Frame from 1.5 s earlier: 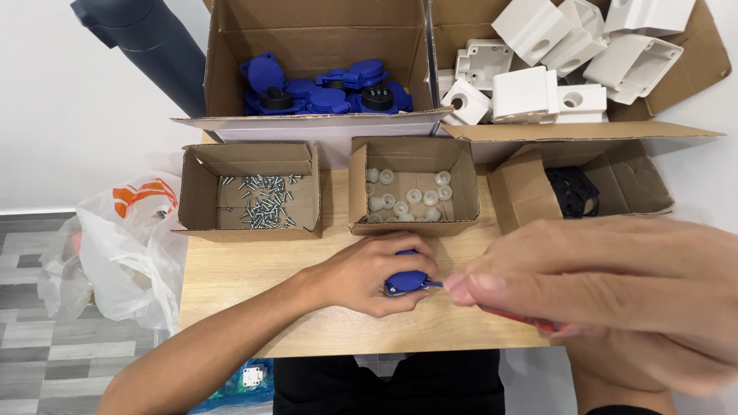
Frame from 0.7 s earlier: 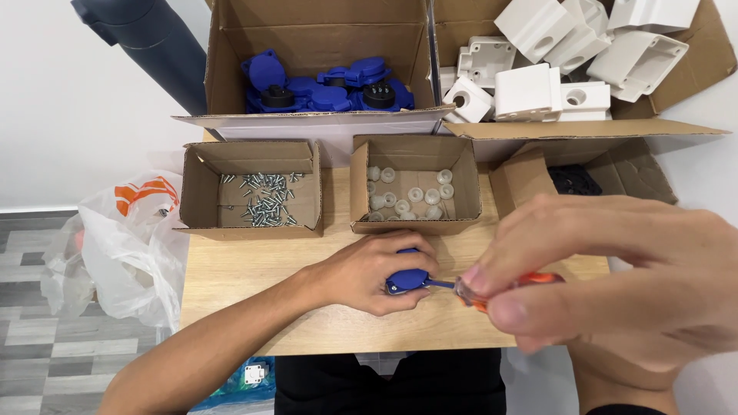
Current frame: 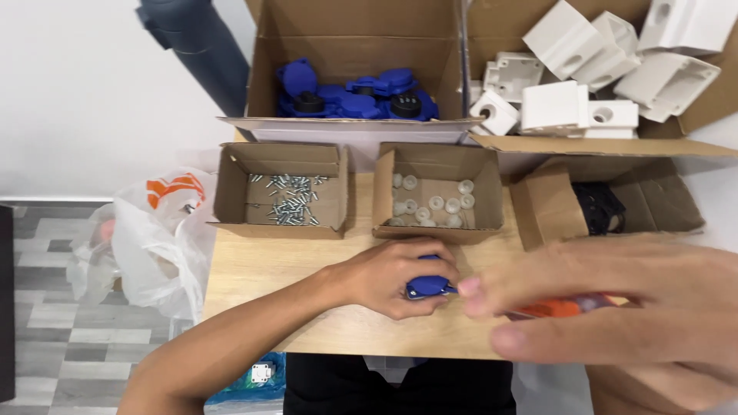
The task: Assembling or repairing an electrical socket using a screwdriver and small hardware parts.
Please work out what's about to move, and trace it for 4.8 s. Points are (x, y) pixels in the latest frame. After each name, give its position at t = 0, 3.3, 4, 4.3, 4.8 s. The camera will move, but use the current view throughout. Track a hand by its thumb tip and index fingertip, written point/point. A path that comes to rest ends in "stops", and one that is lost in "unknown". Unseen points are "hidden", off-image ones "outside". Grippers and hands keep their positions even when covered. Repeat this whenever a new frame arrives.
orange-handled screwdriver: (525, 307) (519, 328) (563, 315) (525, 333) (520, 298)
blue-lidded white socket: (427, 282) (436, 288) (434, 303) (412, 304) (413, 300)
left hand: (446, 301)/(459, 284) (454, 297)/(452, 288) (438, 321)/(436, 293) (429, 334)/(420, 306) (432, 330)/(420, 303)
right hand: (560, 343)/(500, 328) (531, 362)/(541, 343) (589, 315)/(603, 284) (545, 343)/(595, 290) (502, 304)/(506, 289)

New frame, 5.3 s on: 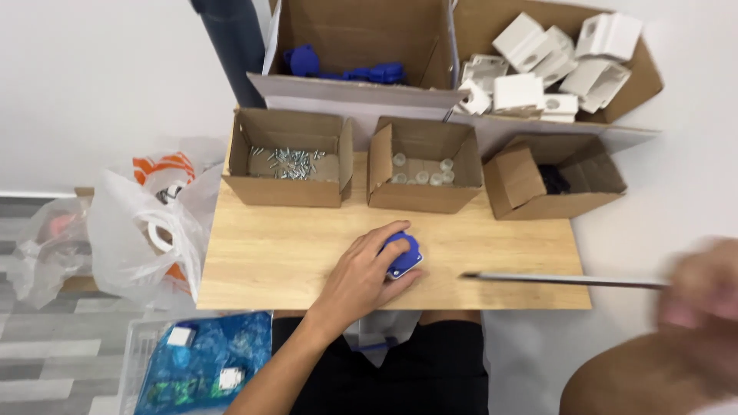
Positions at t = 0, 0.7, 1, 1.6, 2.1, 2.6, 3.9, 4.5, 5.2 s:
orange-handled screwdriver: (646, 284) (467, 276) (438, 299) (447, 278) (526, 249) (377, 159) (466, 326) (426, 371) (429, 355)
small silver screw: hidden hidden hidden hidden hidden hidden hidden (324, 315) (339, 306)
left hand: (422, 275)/(408, 248) (398, 306)/(399, 294) (382, 315)/(381, 304) (401, 283)/(398, 268) (326, 247)/(321, 237) (326, 241)/(323, 244) (358, 294)/(368, 285) (317, 314)/(320, 298) (333, 302)/(333, 289)
right hand: (735, 312)/(714, 316) (530, 274)/(496, 242) (469, 311)/(460, 289) (482, 293)/(483, 272) (549, 239)/(532, 259) (400, 167)/(414, 162) (507, 344)/(515, 329) (448, 396)/(446, 366) (442, 368)/(445, 354)

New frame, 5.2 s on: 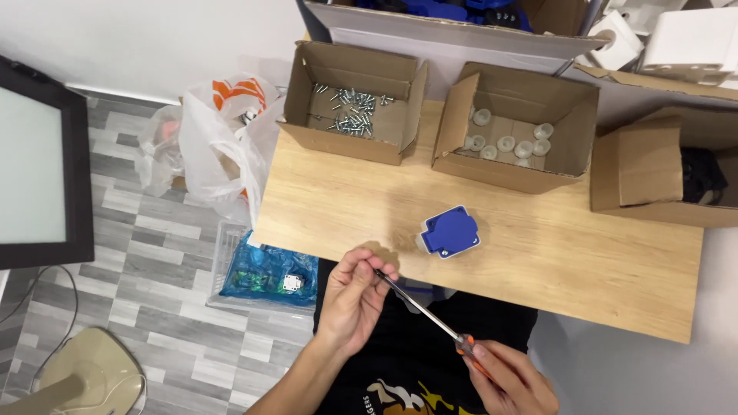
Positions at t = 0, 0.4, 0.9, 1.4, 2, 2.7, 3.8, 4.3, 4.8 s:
orange-handled screwdriver: (457, 339) (508, 341) (645, 314) (626, 322) (603, 333) (555, 317) (572, 317) (556, 315) (556, 317)
blue-lidded white socket: (450, 233) (450, 233) (451, 232) (460, 244) stops
small silver screw: (374, 270) (434, 257) (528, 165) (498, 211) (462, 265) (460, 256) (465, 261) (458, 252) (457, 253)
left hand: (368, 265)/(371, 252) (428, 263)/(434, 228) (456, 266)/(479, 218) (500, 263)/(470, 216) (465, 267)/(477, 218) stops
right hand: (467, 355)/(473, 345) (515, 364)/(536, 350) (696, 348)/(700, 381) unknown

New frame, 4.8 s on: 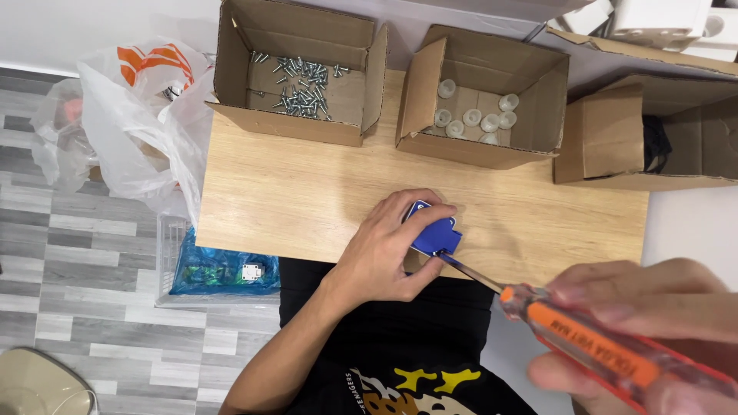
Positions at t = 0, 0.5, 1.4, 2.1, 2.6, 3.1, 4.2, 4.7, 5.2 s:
orange-handled screwdriver: (548, 317) (549, 311) (554, 306) (555, 309) (541, 313) (543, 302) (552, 293) (540, 294) (543, 296)
right hand: (535, 367)/(593, 296) (622, 340)/(568, 292) (582, 362)/(607, 279) (548, 333)/(600, 296) (623, 337)/(542, 287) (575, 314)/(603, 289) (597, 305)/(583, 288) (587, 264)/(591, 211) (614, 309)/(599, 280)

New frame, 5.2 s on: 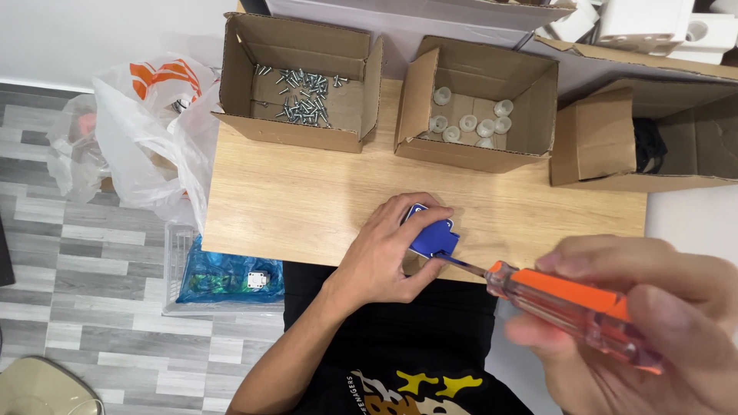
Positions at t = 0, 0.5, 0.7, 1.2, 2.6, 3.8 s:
orange-handled screwdriver: (530, 292) (527, 290) (523, 283) (525, 289) (627, 250) (450, 273)
blue-lidded white socket: (431, 233) (431, 233) (430, 234) (429, 234) (436, 236) (407, 221)
left hand: (443, 260)/(451, 213) (445, 260)/(450, 213) (445, 261)/(450, 213) (445, 261)/(450, 213) (464, 260)/(451, 214) (298, 94)/(311, 97)
right hand: (598, 303)/(583, 275) (604, 312)/(556, 279) (550, 309)/(557, 248) (511, 313)/(591, 295) outside (447, 265)/(436, 279)

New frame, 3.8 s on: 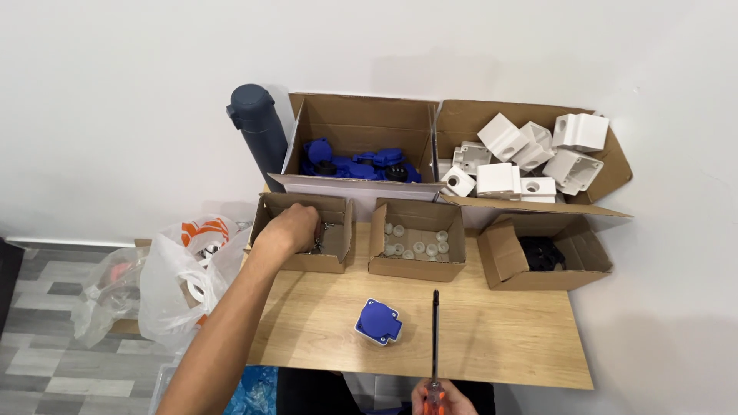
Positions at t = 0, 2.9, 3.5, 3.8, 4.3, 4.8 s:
orange-handled screwdriver: (435, 386) (383, 394) (407, 403) (415, 400) (430, 387) (448, 387)
small silver screw: hidden (322, 334) (330, 334) (331, 335) (352, 342) (357, 348)
left hand: (301, 237)/(310, 239) (320, 342)/(318, 341) (328, 339)/(331, 326) (329, 338)/(331, 334) (346, 346)/(354, 342) (351, 349)/(361, 347)
right hand: (431, 378)/(423, 394) (396, 413)/(388, 395) (415, 414)/(411, 398) (422, 413)/(416, 398) (442, 404)/(440, 386) (454, 396)/(458, 379)

